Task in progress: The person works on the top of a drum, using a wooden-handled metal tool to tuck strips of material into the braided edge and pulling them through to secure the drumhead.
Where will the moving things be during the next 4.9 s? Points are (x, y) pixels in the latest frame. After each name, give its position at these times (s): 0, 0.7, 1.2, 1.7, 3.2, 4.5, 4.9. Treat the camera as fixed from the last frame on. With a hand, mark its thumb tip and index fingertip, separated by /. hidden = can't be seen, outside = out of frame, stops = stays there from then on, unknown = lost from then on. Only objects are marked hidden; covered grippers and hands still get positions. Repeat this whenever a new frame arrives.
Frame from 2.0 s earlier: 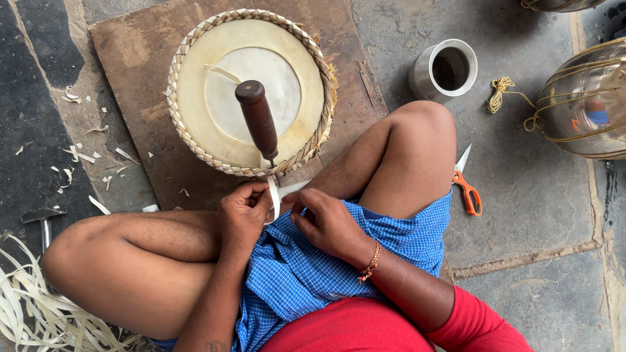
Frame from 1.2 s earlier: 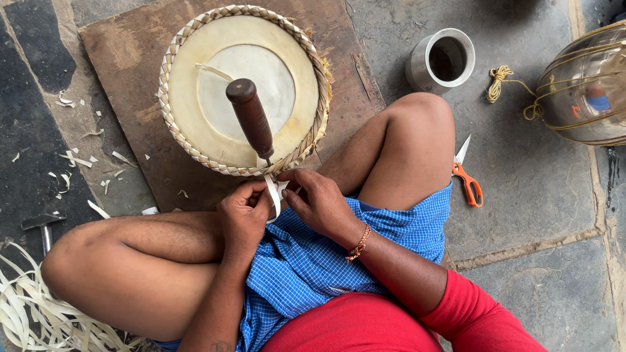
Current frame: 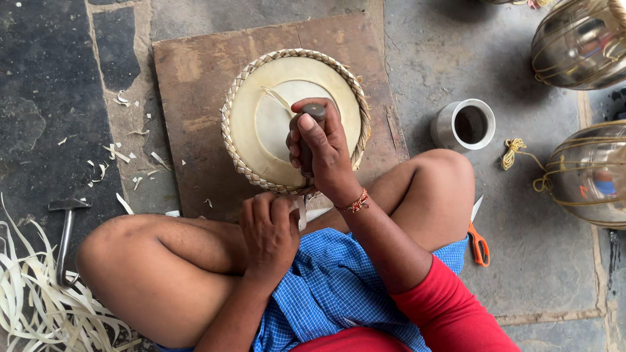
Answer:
metal drum with braided hide head: (295, 121) (300, 86) (294, 70) (338, 104) (321, 90) (301, 85) (325, 94)
wooden-handled metal awl: (308, 145) (328, 87) (328, 33) outside hidden hidden (433, 144)
pale hide lacing strip: (301, 212) (319, 163) (334, 119) hidden (376, 107) (353, 100) (353, 100)
left hand: (291, 209)/(293, 200) (321, 159)/(336, 134) (326, 114)/(339, 83) (366, 162)/(375, 154) (324, 144)/(332, 125) (326, 129)/(311, 119) (341, 156)/(350, 148)
right hand: (300, 118)/(292, 108) (323, 39)/(316, 43) outside outside (355, 109)/(362, 110) (335, 183)/(332, 174) (455, 140)/(456, 103)

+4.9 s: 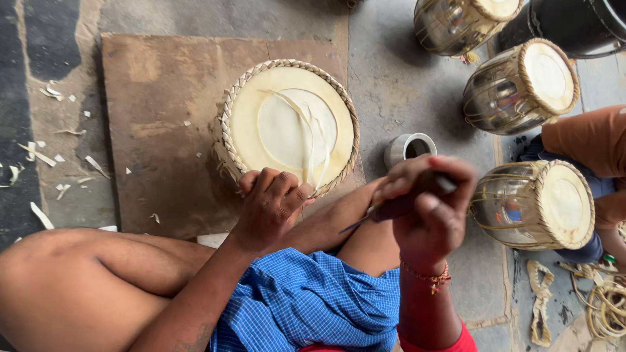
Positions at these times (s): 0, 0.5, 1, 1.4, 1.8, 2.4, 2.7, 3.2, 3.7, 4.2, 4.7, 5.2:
wooden-handled metal awl: (401, 203) (385, 152) (360, 150) (358, 182) (356, 137) (355, 235) (344, 243) (326, 241) (315, 233) (320, 241) stops
longer pale hide lacing strip: (304, 122) (304, 122) (304, 122) (304, 122) (304, 122) (304, 122) (304, 122) (304, 122) (291, 107) (312, 180) (320, 186) (289, 143)
left hand: (300, 195)/(311, 189) (306, 196)/(314, 177) (308, 197)/(312, 179) (306, 193)/(302, 189) (302, 192)/(301, 187) (300, 189)/(301, 187) (302, 194)/(300, 188) (301, 192)/(297, 187) (303, 158)/(295, 153) (304, 175)/(303, 170) (317, 182)/(305, 178) (297, 173)/(282, 180)
right hand: (422, 203)/(424, 168) (434, 159)/(424, 136) (398, 173)/(400, 147) (381, 203)/(410, 186) (360, 153)/(347, 137) (359, 260)/(351, 222) (341, 269)/(341, 232) (326, 244)/(319, 215) (314, 245)/(312, 213) (322, 175)/(309, 189) (350, 221)/(334, 203) (330, 226)/(337, 190)

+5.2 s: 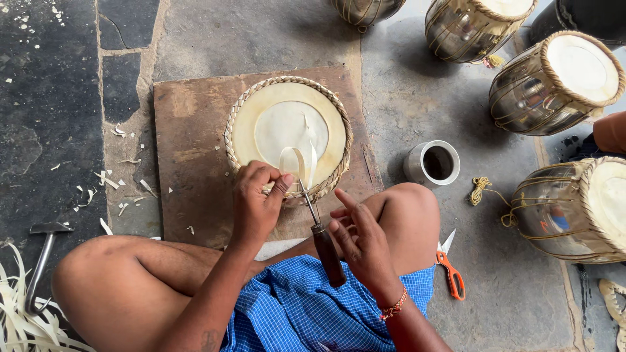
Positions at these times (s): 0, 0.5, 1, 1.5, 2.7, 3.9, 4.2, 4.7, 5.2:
wooden-handled metal awl: (323, 242) (313, 237) (312, 237) (312, 238) (311, 236) (311, 237) (310, 237) (311, 237) (308, 269)
longer pale hide lacing strip: (292, 154) (291, 154) (290, 152) (292, 152) (290, 152) (292, 151) (295, 151) (299, 159) (300, 170)
left hand: (296, 179)/(284, 186) (287, 174)/(279, 180) (290, 174)/(282, 181) (293, 175)/(285, 182) (287, 174)/(282, 179) (291, 176)/(285, 184) (295, 178)/(288, 186) (301, 184)/(292, 185) (295, 195)/(293, 188)
right hand: (331, 227)/(337, 193) (314, 233)/(298, 223) (313, 232)/(297, 222) (313, 230)/(297, 222) (314, 231)/(296, 224) (310, 232)/(298, 220) (309, 232)/(297, 220) (308, 248)/(307, 223) (306, 285)/(287, 277)

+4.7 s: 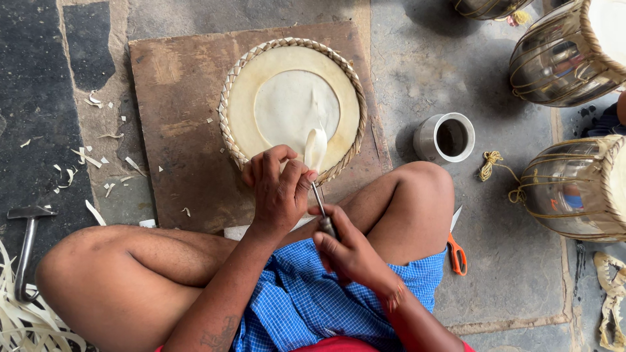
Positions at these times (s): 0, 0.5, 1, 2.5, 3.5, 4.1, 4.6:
metal drum with braided hide head: (292, 112) (295, 116) (288, 112) (296, 128) (286, 121) stops
wooden-handled metal awl: (329, 231) (323, 260) (320, 260) (392, 241) (364, 141) (324, 189) (389, 218)
longer pale hide lacing strip: (315, 143) (316, 156) (312, 157) (340, 252) stops
left hand: (316, 171)/(305, 171) (309, 182)/(307, 175) (309, 188)/(304, 173) (300, 198)/(303, 192) (313, 195)/(301, 195) (306, 196)/(303, 192) (316, 192)/(304, 189)
right hand: (324, 240)/(323, 213) (320, 274)/(299, 266) (315, 194)/(319, 198) (403, 253)/(401, 221) (404, 127)/(406, 100) (323, 231)/(330, 209) (404, 249)/(374, 213)

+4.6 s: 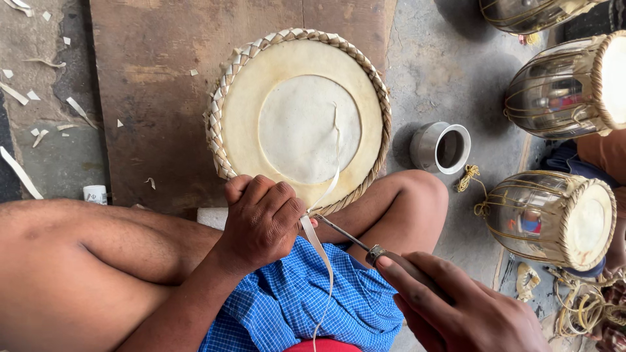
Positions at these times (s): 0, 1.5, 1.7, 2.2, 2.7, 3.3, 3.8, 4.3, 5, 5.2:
metal drum with braided hide head: (298, 122) (303, 140) (292, 145) (307, 140) (314, 141) (314, 145) (306, 140) (302, 140) (303, 134) (300, 132)
wooden-handled metal awl: (391, 264) (318, 270) (317, 281) (328, 286) (328, 286) (328, 286) (322, 278) stops
pale hide lacing strip: (336, 164) (336, 164) (338, 190) (356, 228) (339, 246) (328, 226) (309, 200) (310, 202) (307, 196) (307, 195)
left hand: (313, 211)/(301, 207) (308, 219)/(307, 198) (322, 200)/(319, 190) (317, 210)/(328, 211) (319, 216)/(327, 213) (333, 239)/(315, 241) (302, 206)/(289, 205) (310, 209)/(298, 206) stops
right hand: (400, 303)/(381, 261) (317, 277)/(310, 239) (328, 274)/(321, 242) (356, 245)/(345, 244) (348, 257)/(329, 243) (347, 251)/(339, 214) (316, 295)/(318, 243) (311, 289)/(316, 240) (313, 289)/(312, 237) (325, 280)/(313, 239)

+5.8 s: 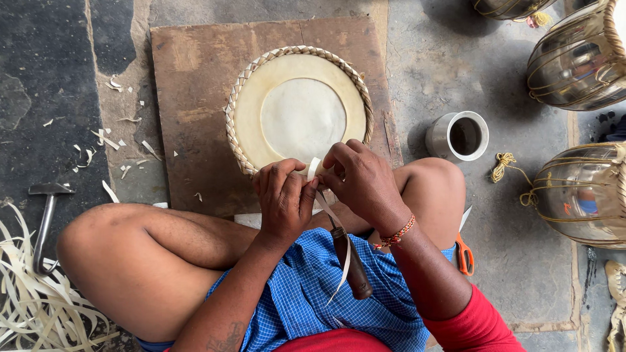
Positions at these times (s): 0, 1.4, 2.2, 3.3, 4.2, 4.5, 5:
metal drum with braided hide head: (299, 115) (299, 118) (301, 112) (290, 102) (289, 140) (286, 135) (282, 130)
wooden-handled metal awl: (345, 250) (327, 253) (325, 245) (327, 261) (356, 169) (344, 151) (341, 135)
pale hide lacing strip: (314, 169) (312, 167) (322, 196) (292, 46) stops
left hand: (317, 180)/(306, 184) (314, 184)/(307, 179) (309, 185)/(307, 175) (285, 161)/(288, 151) (280, 82)/(273, 87) (280, 78)/(276, 83) (307, 100)/(277, 85)
right hand: (322, 177)/(330, 166) (324, 263)/(305, 255) (331, 210)/(343, 222) (347, 256)/(336, 237) (359, 196)/(368, 163) (346, 169)/(348, 135) (350, 158)/(334, 129)

